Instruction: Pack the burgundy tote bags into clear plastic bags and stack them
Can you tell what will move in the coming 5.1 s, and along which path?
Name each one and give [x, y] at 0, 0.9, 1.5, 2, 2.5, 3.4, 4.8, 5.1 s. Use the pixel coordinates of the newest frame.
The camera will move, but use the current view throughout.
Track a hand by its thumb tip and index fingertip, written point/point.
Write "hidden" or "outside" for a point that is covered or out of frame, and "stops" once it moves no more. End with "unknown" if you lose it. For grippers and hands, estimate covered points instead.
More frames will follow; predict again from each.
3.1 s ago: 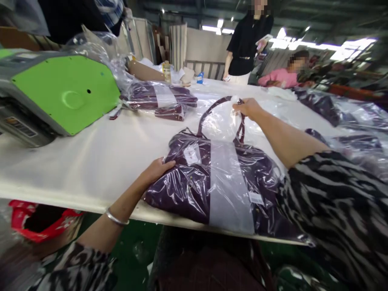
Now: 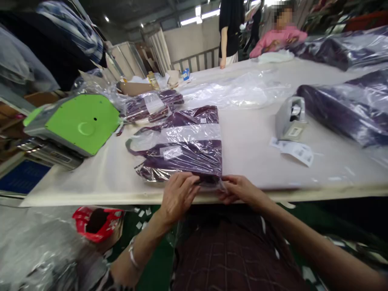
left hand: [198, 186]/[200, 179] [216, 173]/[227, 159] [222, 177]/[227, 169] [228, 165]/[233, 161] [230, 169]/[235, 166] [232, 170]/[235, 167] [224, 157]/[230, 152] [219, 159]/[222, 154]
right hand: [218, 186]/[217, 183] [221, 173]/[225, 161] [230, 169]/[228, 168] [235, 163]/[236, 161] [307, 112]/[308, 119] unknown

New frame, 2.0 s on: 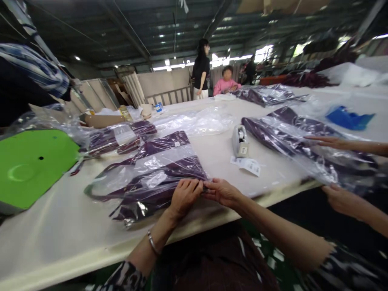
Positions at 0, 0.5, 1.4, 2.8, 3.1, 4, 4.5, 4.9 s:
burgundy tote bag in clear plastic: [156, 174] [154, 176] [154, 179] [152, 175] [149, 174] [114, 204] [135, 197] [143, 180]
left hand: [200, 188]/[204, 183] [202, 192]/[207, 188] [205, 192]/[206, 189] [195, 181]/[200, 175] [190, 184]/[192, 178] outside/[16, 280] [62, 228]/[59, 216] [98, 196]/[99, 195]
right hand: [204, 184]/[206, 183] [248, 136]/[250, 141] unknown

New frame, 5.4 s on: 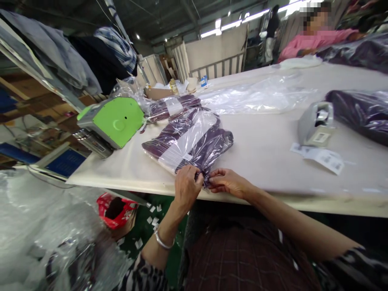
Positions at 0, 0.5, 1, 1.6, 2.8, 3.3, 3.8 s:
burgundy tote bag in clear plastic: [191, 144] [193, 142] [193, 142] [191, 143] [193, 136] stops
left hand: [198, 173]/[199, 174] [195, 172]/[192, 169] [192, 180]/[194, 172] [192, 174]/[197, 169] [191, 166]/[186, 157] [184, 167]/[184, 154] [184, 165]/[182, 157]
right hand: [207, 180]/[212, 176] [203, 182]/[205, 173] [205, 185]/[203, 176] [206, 175]/[207, 171] unknown

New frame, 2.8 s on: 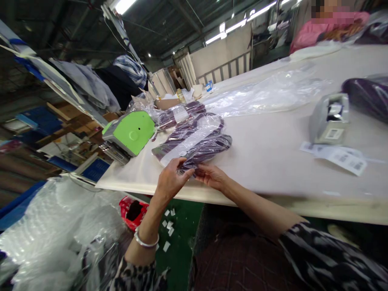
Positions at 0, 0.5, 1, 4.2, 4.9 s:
burgundy tote bag in clear plastic: [193, 141] [193, 142] [194, 140] [178, 145] [180, 149]

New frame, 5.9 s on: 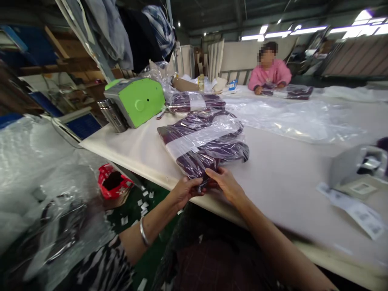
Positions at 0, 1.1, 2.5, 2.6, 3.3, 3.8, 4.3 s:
left hand: [205, 179]/[205, 178] [203, 171]/[205, 176] [207, 176]/[206, 175] stops
right hand: [206, 170]/[206, 170] [206, 177]/[208, 172] [208, 170]/[213, 174] [212, 173]/[214, 176] [209, 192]/[211, 197] [210, 199]/[211, 202] [337, 189]/[331, 194]

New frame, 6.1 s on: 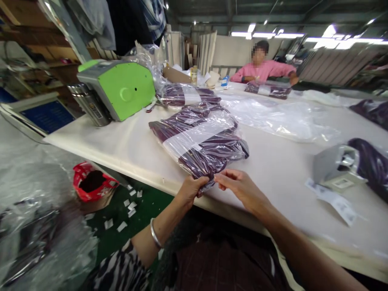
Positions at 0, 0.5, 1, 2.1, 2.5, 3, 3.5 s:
burgundy tote bag in clear plastic: [199, 140] [194, 142] [195, 143] [203, 141] [207, 142] [223, 150] [218, 153]
left hand: [210, 178]/[207, 183] [208, 179]/[208, 185] [207, 177]/[209, 175] [207, 176]/[204, 176] [228, 178]/[223, 176] [213, 157]/[214, 151] [182, 150]/[178, 141]
right hand: [214, 175]/[218, 185] [209, 177]/[216, 184] [211, 186]/[216, 180] [209, 176]/[209, 170] [218, 172]/[218, 168] [274, 178]/[272, 168] [245, 165]/[253, 156]

